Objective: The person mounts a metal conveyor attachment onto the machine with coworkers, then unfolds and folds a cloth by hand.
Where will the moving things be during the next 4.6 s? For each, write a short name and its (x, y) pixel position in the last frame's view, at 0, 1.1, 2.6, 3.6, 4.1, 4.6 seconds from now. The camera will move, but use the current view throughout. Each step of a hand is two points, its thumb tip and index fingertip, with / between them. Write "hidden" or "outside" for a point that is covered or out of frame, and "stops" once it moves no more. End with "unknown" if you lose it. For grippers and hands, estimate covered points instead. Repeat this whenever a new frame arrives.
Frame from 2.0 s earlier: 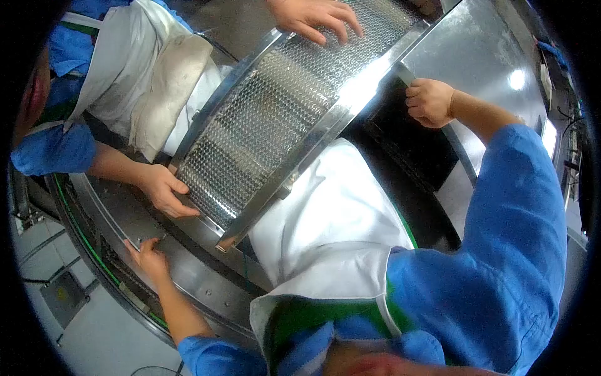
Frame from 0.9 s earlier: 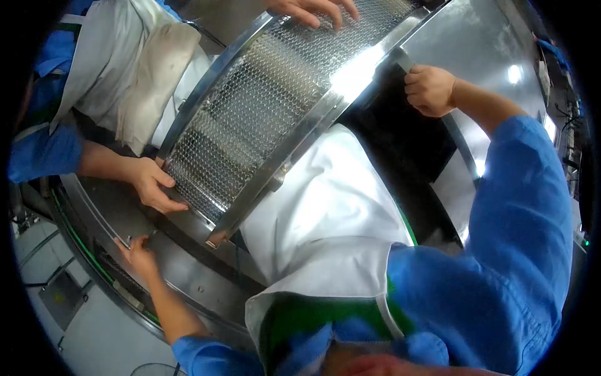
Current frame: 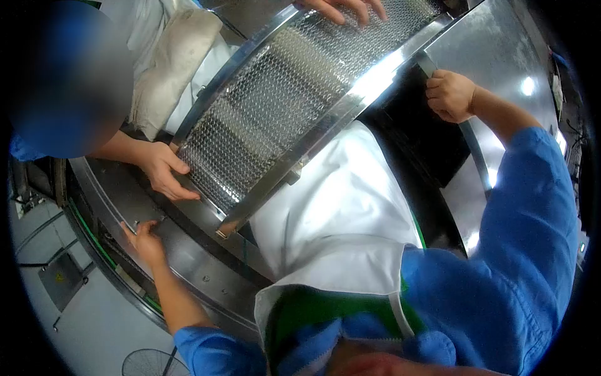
left hand: (147, 234)/(152, 225) (150, 237)/(153, 225) (141, 232)/(140, 233) (143, 227)/(144, 232) stops
right hand: (439, 108)/(442, 106) (439, 111)/(443, 108) (426, 12)/(431, 6) (408, 9)/(411, 8) (400, 14)/(401, 11) (398, 14)/(402, 12)

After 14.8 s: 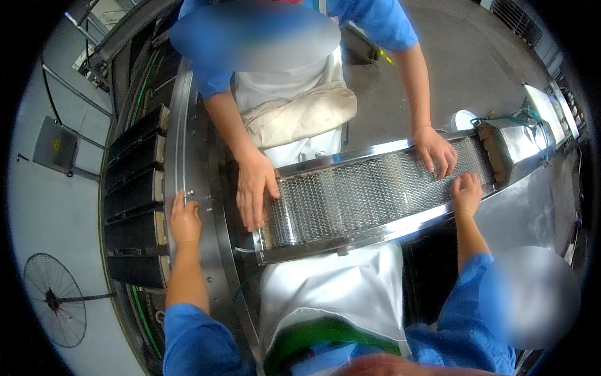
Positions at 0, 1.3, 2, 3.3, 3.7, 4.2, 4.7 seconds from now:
right hand: (459, 177)/(462, 178) (458, 177)/(461, 179) (459, 177)/(461, 178) (459, 179)/(462, 178) (508, 115)/(507, 100) unknown

